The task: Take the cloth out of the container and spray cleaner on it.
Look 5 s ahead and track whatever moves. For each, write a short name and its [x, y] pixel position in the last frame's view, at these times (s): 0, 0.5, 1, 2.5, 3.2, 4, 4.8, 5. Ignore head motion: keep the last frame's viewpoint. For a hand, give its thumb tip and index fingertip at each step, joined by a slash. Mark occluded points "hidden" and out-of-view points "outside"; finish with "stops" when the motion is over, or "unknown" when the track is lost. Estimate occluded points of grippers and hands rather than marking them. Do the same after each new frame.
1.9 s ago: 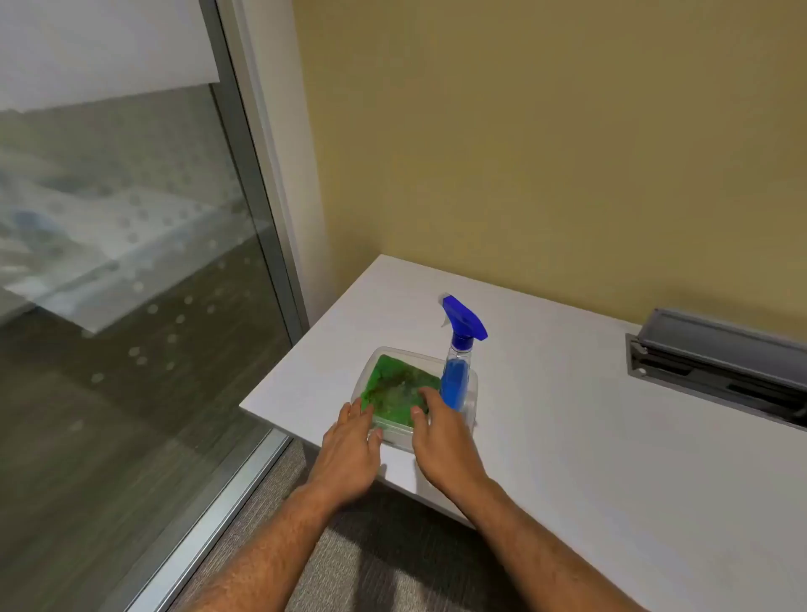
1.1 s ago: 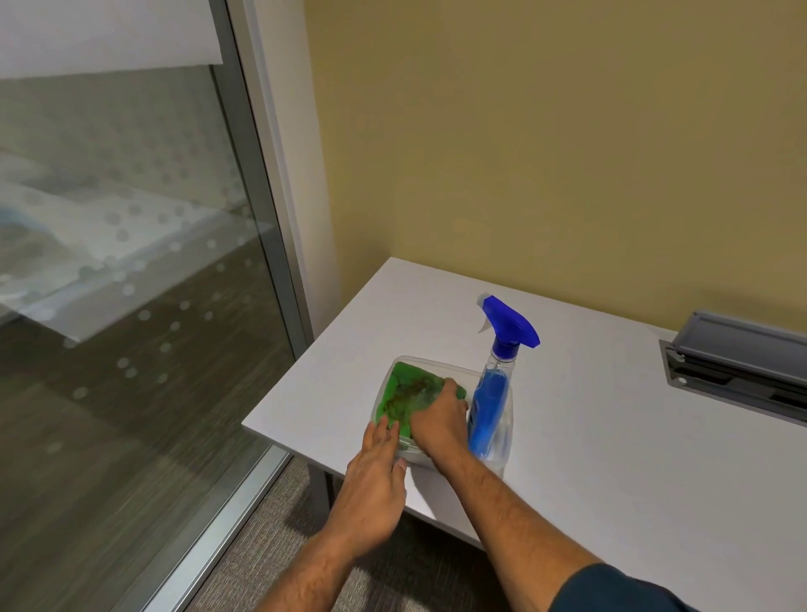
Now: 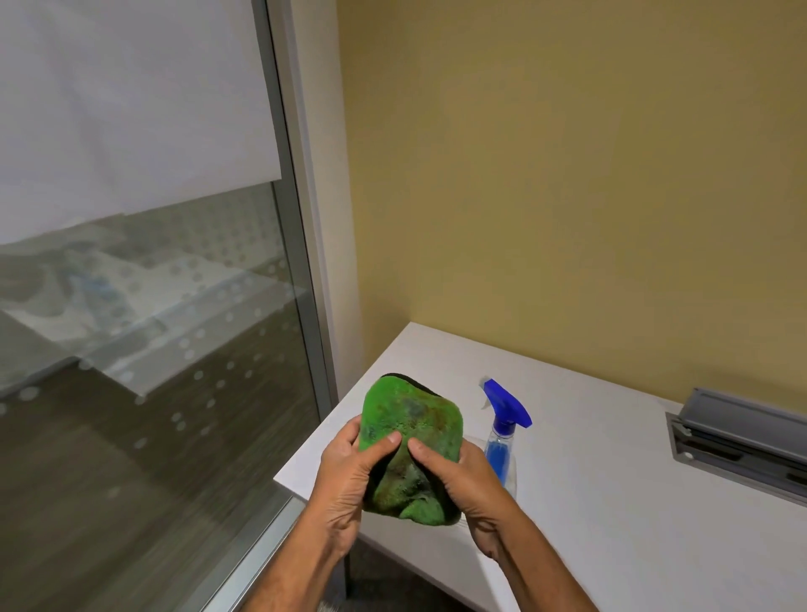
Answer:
stained green cloth: [411, 447] [419, 455] [400, 434] [331, 368] [310, 357] [317, 381] [312, 392] [293, 399]
blue spray bottle: [501, 442] [501, 442] [492, 457] [445, 438] [456, 443] [485, 450] [488, 464] [487, 493]
left hand: [403, 442]/[390, 416] [423, 447]/[414, 438] [400, 435]/[389, 418] [338, 377]/[317, 349] [312, 364]/[289, 350] [322, 388]/[299, 374] [317, 401]/[293, 383] [297, 408]/[272, 391]
right hand: [405, 442]/[415, 432] [418, 454]/[420, 435] [469, 410]/[487, 384] [378, 395]/[384, 395] [397, 403]/[403, 400] [461, 402]/[466, 392] [464, 431]/[495, 406] [494, 444]/[548, 449]

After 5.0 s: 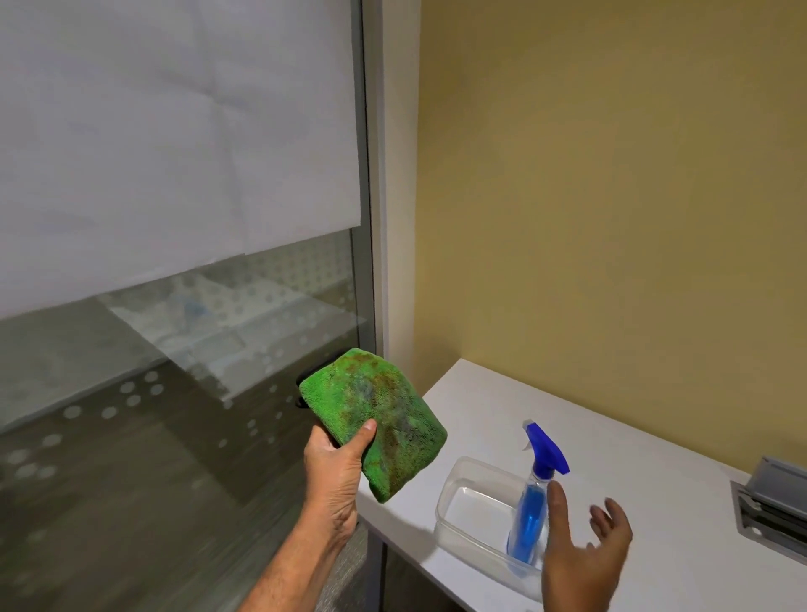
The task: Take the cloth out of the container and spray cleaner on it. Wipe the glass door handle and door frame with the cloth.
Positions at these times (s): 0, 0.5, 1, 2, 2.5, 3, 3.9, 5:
stained green cloth: [373, 418] [253, 415] outside hidden hidden hidden hidden hidden
left hand: [375, 426]/[357, 409] [258, 433]/[252, 405] unknown
right hand: [544, 480]/[596, 494] [267, 395]/[308, 382] unknown

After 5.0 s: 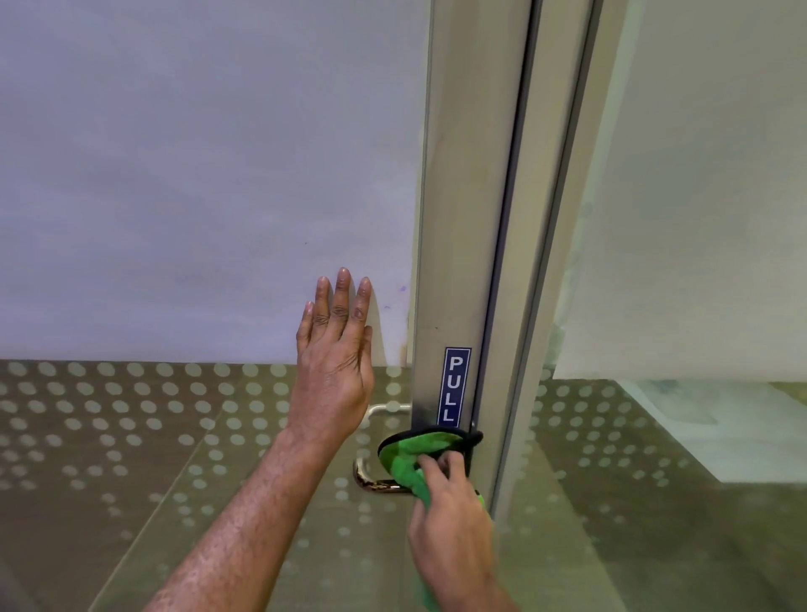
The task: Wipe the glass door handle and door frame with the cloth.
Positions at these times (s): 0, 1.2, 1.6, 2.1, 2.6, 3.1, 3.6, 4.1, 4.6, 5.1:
stained green cloth: [426, 464] [399, 470] [361, 480] [338, 531] [353, 527] [401, 495] [404, 502] [426, 523] [500, 487] [483, 465]
left hand: [359, 330]/[356, 279] [365, 330]/[358, 281] [366, 330]/[356, 279] [366, 330]/[357, 279] [367, 329]/[358, 279] [367, 330]/[359, 278] [368, 331]/[358, 279] [369, 332]/[360, 278] [412, 401]/[422, 419] [474, 455]/[523, 526]
right hand: [416, 485]/[417, 443] [372, 487]/[393, 442] [329, 530]/[351, 448] [332, 470]/[374, 467] [332, 460]/[354, 476] [437, 521]/[398, 476] [418, 509]/[424, 453] [441, 531]/[444, 479] [544, 467]/[508, 429] [539, 420]/[490, 401]

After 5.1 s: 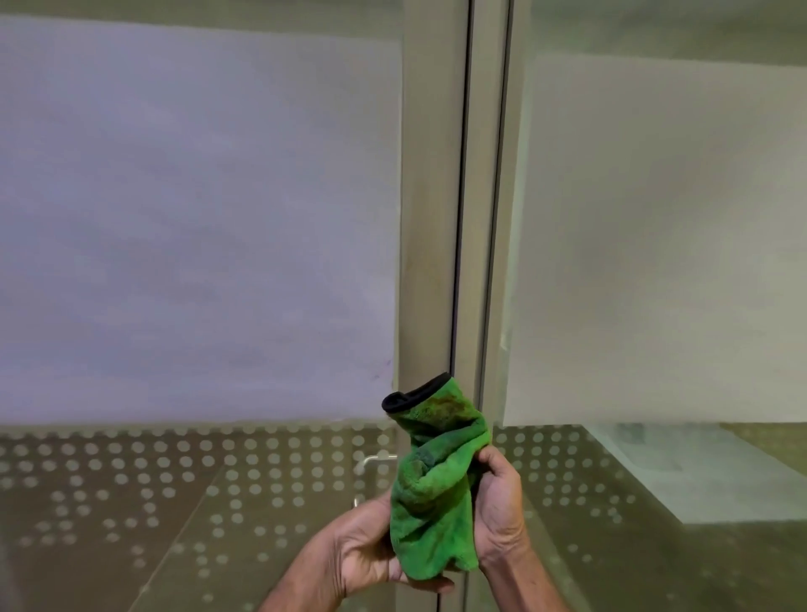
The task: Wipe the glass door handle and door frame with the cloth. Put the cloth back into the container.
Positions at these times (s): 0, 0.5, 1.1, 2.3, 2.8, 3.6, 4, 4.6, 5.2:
stained green cloth: [438, 480] [416, 464] [397, 502] [413, 587] outside outside outside outside outside
left hand: [431, 471]/[466, 521] [420, 463]/[425, 460] [394, 480]/[367, 459] outside/[401, 566] outside/[524, 607] outside outside outside outside
right hand: [472, 448]/[441, 437] [451, 432]/[438, 410] [404, 470]/[402, 458] [435, 530]/[448, 478] outside/[572, 579] outside unknown

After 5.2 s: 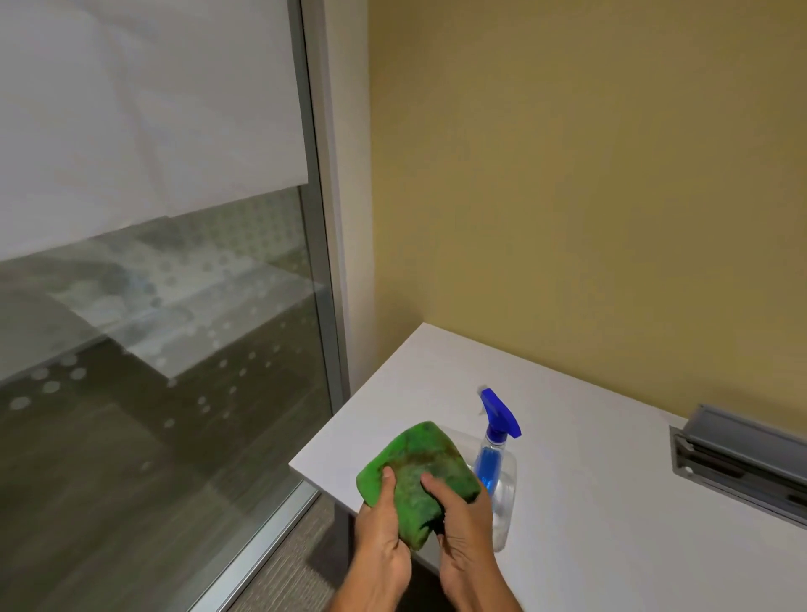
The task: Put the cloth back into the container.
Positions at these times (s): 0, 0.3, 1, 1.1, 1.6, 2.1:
stained green cloth: [416, 477] [421, 447] [426, 453] [428, 453] [428, 452] [439, 454]
left hand: [398, 470]/[408, 474] [403, 459]/[373, 456] [419, 474]/[409, 444] [425, 480]/[424, 450] [439, 495]/[442, 467] [437, 499]/[445, 465]
right hand: [415, 480]/[440, 466] [433, 445]/[464, 413] [445, 445]/[463, 419] [448, 448]/[462, 429] [437, 456]/[469, 426] [426, 453]/[438, 443]

